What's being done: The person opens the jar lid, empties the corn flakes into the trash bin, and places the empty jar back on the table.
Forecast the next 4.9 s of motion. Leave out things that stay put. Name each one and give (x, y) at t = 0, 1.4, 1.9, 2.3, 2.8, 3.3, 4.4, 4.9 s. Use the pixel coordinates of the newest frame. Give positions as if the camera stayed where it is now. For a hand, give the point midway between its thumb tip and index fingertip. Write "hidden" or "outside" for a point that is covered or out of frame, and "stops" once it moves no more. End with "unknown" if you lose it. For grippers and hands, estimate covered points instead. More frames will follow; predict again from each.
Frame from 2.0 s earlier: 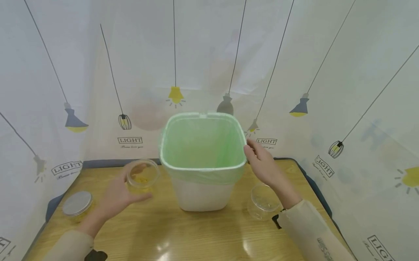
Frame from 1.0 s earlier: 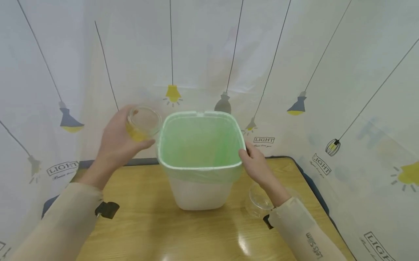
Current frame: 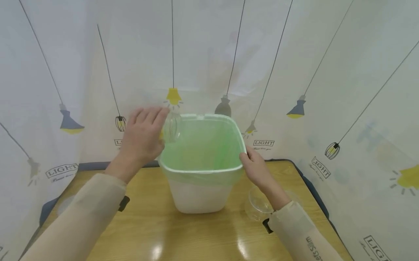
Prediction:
left hand: (167, 124) (175, 126) (177, 126) stops

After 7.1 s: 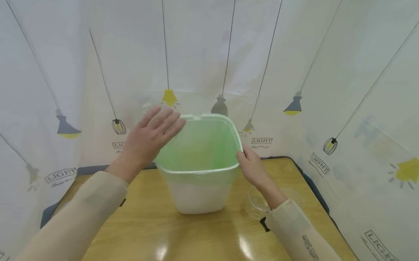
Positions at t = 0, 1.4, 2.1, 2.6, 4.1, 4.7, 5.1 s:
tall clear plastic jar: (160, 125) (146, 143) (123, 167) (131, 202) (202, 227) (226, 231) (245, 233)
left hand: (175, 128) (150, 138) (132, 164) (142, 197) (205, 222) (228, 225) (248, 225)
right hand: (235, 146) (235, 145) (234, 146) (234, 147) (245, 147) (261, 173) (275, 178)

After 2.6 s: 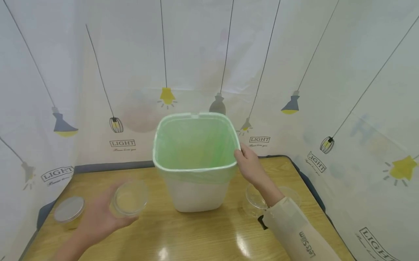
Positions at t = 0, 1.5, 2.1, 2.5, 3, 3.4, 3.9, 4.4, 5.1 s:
tall clear plastic jar: (129, 201) (200, 225) (224, 229) (243, 231) (260, 231) (265, 229) (268, 228) stops
left hand: (140, 196) (203, 220) (226, 224) (245, 223) (263, 223) (265, 220) (264, 221) (209, 216) (124, 198)
right hand: (232, 145) (243, 145) (259, 171) (273, 177) (275, 177) (277, 179) (271, 179) (241, 190) (202, 217)

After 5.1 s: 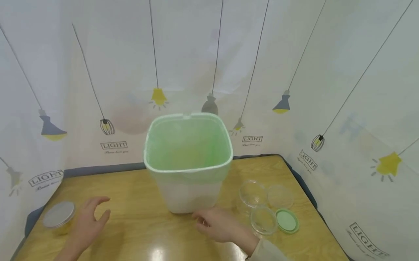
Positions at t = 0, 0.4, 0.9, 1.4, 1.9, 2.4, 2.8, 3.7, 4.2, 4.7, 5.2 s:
short clear jar of corn flakes: (63, 220) (64, 218) (66, 218) (76, 216) (93, 214) (130, 224) (153, 233) (185, 235) stops
silver metal jar lid: (59, 214) (61, 211) (61, 213) (72, 210) (90, 208) (128, 218) (152, 228) (187, 229) (188, 227) (187, 228) (185, 230)
left hand: (116, 201) (74, 202) (64, 210) (80, 209) (97, 205) (134, 215) (156, 224) (189, 223) (194, 224) stops
right hand: (195, 218) (188, 224) (188, 225) (188, 225) (189, 224) (189, 223) (190, 218) (184, 225) (186, 223) (183, 225) (181, 226)

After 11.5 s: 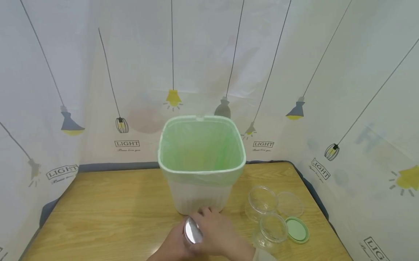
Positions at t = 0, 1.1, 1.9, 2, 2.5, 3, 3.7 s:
short clear jar of corn flakes: (193, 236) (191, 232) (187, 232) (187, 232) (186, 232) (186, 231) (168, 221)
silver metal jar lid: (196, 230) (207, 217) (223, 230) (220, 233) (220, 241) (219, 245) (220, 245)
left hand: (203, 225) (196, 227) (192, 227) (192, 228) (192, 228) (191, 227) (174, 218)
right hand: (192, 223) (204, 211) (218, 225) (217, 227) (216, 233) (214, 236) (231, 195)

